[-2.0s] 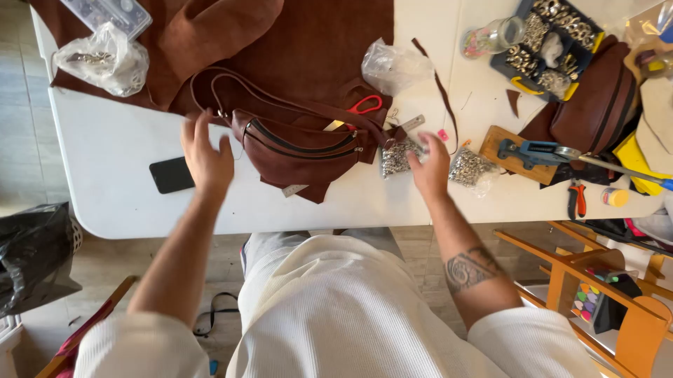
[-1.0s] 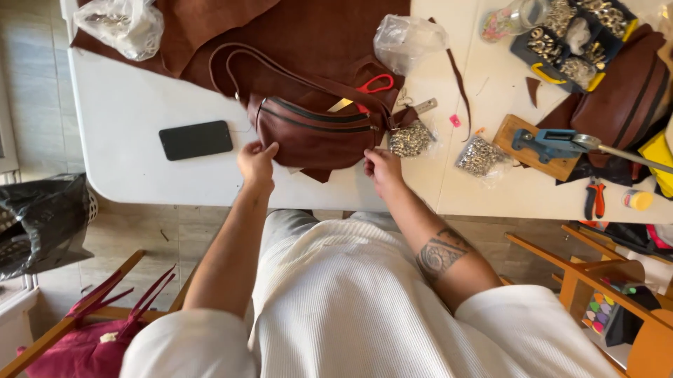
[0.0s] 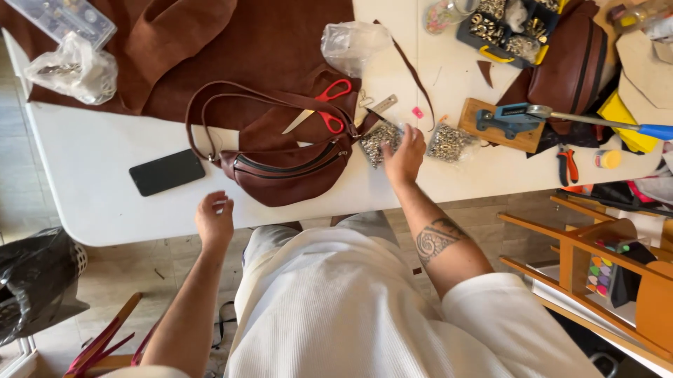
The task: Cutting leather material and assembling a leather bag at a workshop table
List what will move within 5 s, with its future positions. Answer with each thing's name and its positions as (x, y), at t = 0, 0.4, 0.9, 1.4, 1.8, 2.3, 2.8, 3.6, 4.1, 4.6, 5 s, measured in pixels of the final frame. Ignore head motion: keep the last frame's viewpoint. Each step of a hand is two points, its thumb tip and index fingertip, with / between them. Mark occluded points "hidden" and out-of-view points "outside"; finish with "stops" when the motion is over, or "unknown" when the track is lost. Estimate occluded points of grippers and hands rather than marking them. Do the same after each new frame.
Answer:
small plastic bag of rivets: (379, 142) (383, 139) (394, 172) (404, 201) (393, 213) (380, 249) (386, 257) (388, 228) (400, 262) (398, 295) (395, 276)
small pink clip: (417, 112) (417, 112) (417, 112) (417, 112) (417, 112) (417, 112) (417, 112) (419, 132) (407, 264) (405, 294) (400, 276)
left hand: (231, 201)/(224, 193) (235, 234)/(231, 226) (382, 191)/(390, 160) (393, 190)/(395, 188) (388, 205)/(394, 200) (378, 252)/(371, 252) (386, 267)/(379, 269) (392, 235)/(388, 239) (405, 265)/(397, 270) (404, 306)/(397, 307) (401, 288)/(395, 292)
right hand: (383, 144)/(406, 124) (402, 136)/(402, 136) (403, 180)/(404, 180) (425, 191)/(427, 190) (408, 210)/(407, 213) (385, 251)/(388, 253) (389, 247)/(391, 248) (419, 133)/(416, 131) (406, 264)/(413, 265) (414, 313)/(401, 287) (449, 187)/(449, 177)

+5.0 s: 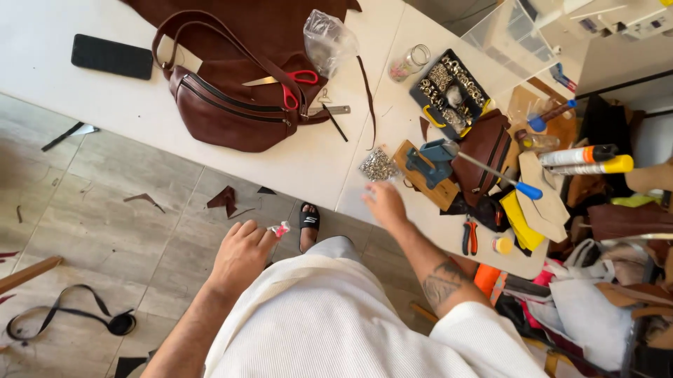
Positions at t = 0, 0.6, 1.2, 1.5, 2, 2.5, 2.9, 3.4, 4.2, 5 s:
small plastic bag of rivets: (276, 230) (328, 164) (311, 152) stops
small plastic bag of rivets: (377, 166) (377, 166) (377, 166) (378, 166) (363, 187) (325, 221) (317, 231) (313, 245) (320, 251) (317, 251)
small pink clip: (281, 231) (331, 150) (308, 130) stops
left hand: (276, 240)/(268, 245) (328, 154)/(327, 157) (328, 171)/(323, 151) (327, 212)/(327, 196) (339, 211)/(338, 186) (314, 214)/(322, 213) (300, 218)/(309, 223) (298, 229)/(308, 225) (316, 250)/(307, 242) (314, 241)/(301, 242)
right hand: (363, 197)/(365, 188) (387, 150)/(386, 150) (396, 189)/(394, 199) (388, 172)/(389, 179) (372, 193)/(386, 194) (350, 216)/(343, 194) (341, 204)/(344, 218) (326, 243)/(330, 231) (326, 244)/(333, 240) (319, 237)/(329, 250)

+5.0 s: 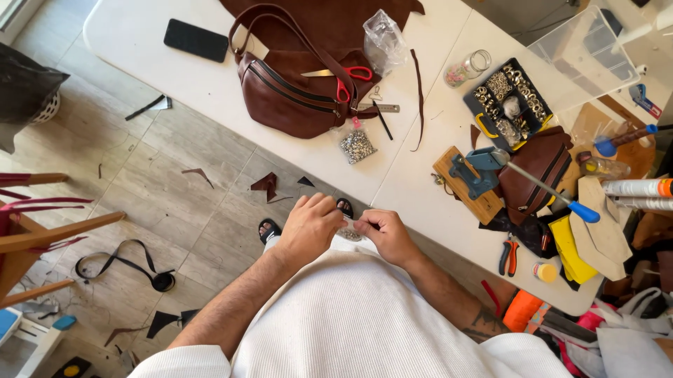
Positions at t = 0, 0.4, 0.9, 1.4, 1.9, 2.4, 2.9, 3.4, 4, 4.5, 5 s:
small plastic bag of rivets: (356, 145) (356, 145) (356, 145) (356, 145) (356, 145) (356, 145) (356, 145) (356, 145) (359, 147) (391, 141) (405, 154)
small plastic bag of rivets: (350, 231) (339, 215) (335, 235) (337, 219) (328, 215) (328, 212) (331, 215) (343, 220) (409, 208) (401, 150) (409, 171)
small pink clip: (355, 123) (355, 123) (355, 123) (355, 123) (355, 123) (355, 123) (355, 123) (355, 123) (358, 124) (407, 139) (423, 145)
small orange clip: hidden hidden hidden hidden hidden hidden (335, 202) (348, 210) (426, 213) (414, 160) (416, 159)
left hand: (348, 222)/(335, 222) (333, 218)/(330, 216) (330, 230)/(327, 226) (332, 221)/(323, 227) (321, 218)/(314, 222) (321, 214)/(314, 219) (326, 214)/(319, 219) (344, 221)/(336, 222) (347, 145)/(341, 149) (379, 149)/(379, 147) (330, 120)/(334, 81)
right hand: (354, 220)/(361, 235) (367, 215)/(361, 205) (336, 227)/(348, 229) (359, 205)/(355, 205) (358, 228)/(356, 222) (356, 225)/(355, 218) (332, 208)/(341, 212) (336, 219)/(344, 211) (419, 216)/(426, 214) (407, 159)/(414, 154) (408, 168)/(414, 162)

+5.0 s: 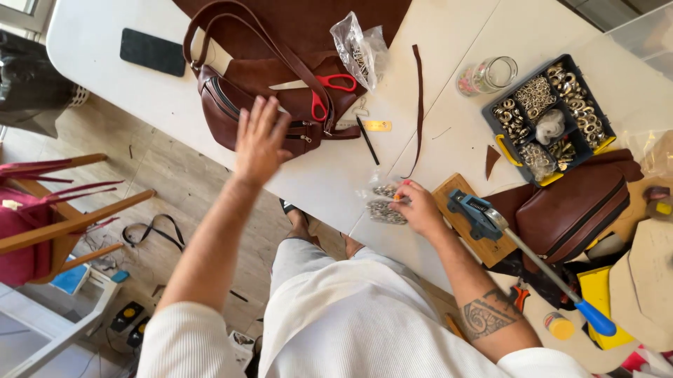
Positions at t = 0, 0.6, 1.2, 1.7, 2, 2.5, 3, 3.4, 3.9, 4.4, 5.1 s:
brown leather zip bag with strap: (252, 118) (247, 130) (215, 96) (128, 104) (119, 124) (115, 136) (128, 125) (161, 131) (216, 155) (230, 174) (229, 178)
small plastic bag of rivets: (383, 192) (388, 176) hidden hidden hidden hidden hidden hidden hidden hidden hidden
small plastic bag of rivets: (386, 212) (377, 198) hidden hidden hidden hidden hidden hidden hidden hidden hidden
small pink clip: (406, 183) (413, 170) stops
small orange clip: (397, 196) (410, 179) hidden hidden hidden hidden hidden hidden hidden hidden hidden
left hand: (291, 154)/(290, 113) (233, 123)/(220, 125) (181, 99)/(176, 125) (77, 91)/(75, 126) (81, 95)/(84, 126) (102, 104)/(98, 132) (65, 113)/(66, 143) (75, 129)/(119, 122) (156, 165)/(192, 140) (151, 165)/(205, 151) (144, 165)/(173, 149)
right hand: (387, 207)/(395, 199) (404, 187)/(422, 173) (255, 104)/(268, 94) (186, 89)/(194, 91) (174, 96)/(182, 102) (150, 105)/(166, 119) (197, 141)/(208, 136) (219, 135)/(222, 131) (280, 159)/(270, 156) (285, 117)/(290, 119) (326, 124)/(319, 129)

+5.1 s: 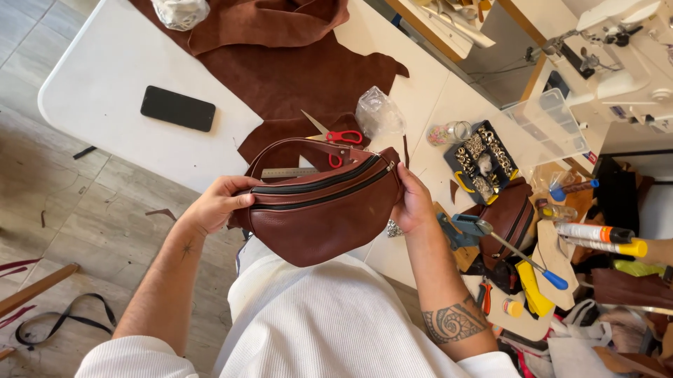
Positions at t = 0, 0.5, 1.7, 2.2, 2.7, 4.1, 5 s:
brown leather zip bag with strap: (319, 210) (312, 209) (268, 163) (318, 189) (311, 184) (336, 246) (401, 141)
left hand: (262, 202)/(273, 188) (257, 190)/(259, 172) (200, 89)/(216, 82) (238, 159)/(249, 145) (234, 135)/(258, 121) (295, 190)/(317, 146) (291, 171)/(321, 160)
right hand: (397, 162)/(389, 166) (391, 179)/(388, 175) (389, 194)/(374, 191) (401, 201)/(393, 206) (393, 201)/(387, 197) (354, 228)/(351, 217) (492, 98)/(478, 104)

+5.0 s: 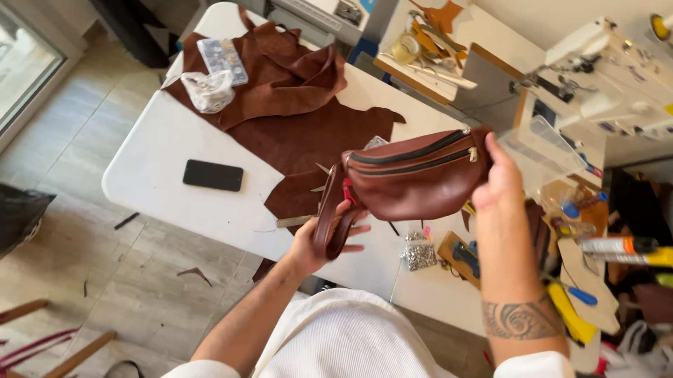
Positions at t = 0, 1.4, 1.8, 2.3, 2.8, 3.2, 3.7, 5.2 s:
brown leather zip bag with strap: (415, 174) (293, 93) (290, 94) (296, 90) (381, 73) (411, 121) (390, 123) (390, 123)
left hand: (324, 212)/(348, 199) (259, 103)/(242, 99) (261, 92)/(234, 82) (273, 77)/(266, 76) (376, 57)/(377, 47) (420, 102)/(422, 102) (342, 102)/(350, 94) (388, 251)/(380, 236)
right hand: (486, 130)/(476, 136) (324, 175)/(321, 177) (345, 272)/(344, 272) (356, 292)/(352, 293) (371, 300)/(368, 299) (371, 336)/(366, 335) (363, 341)/(358, 343) (426, 243)/(434, 234)

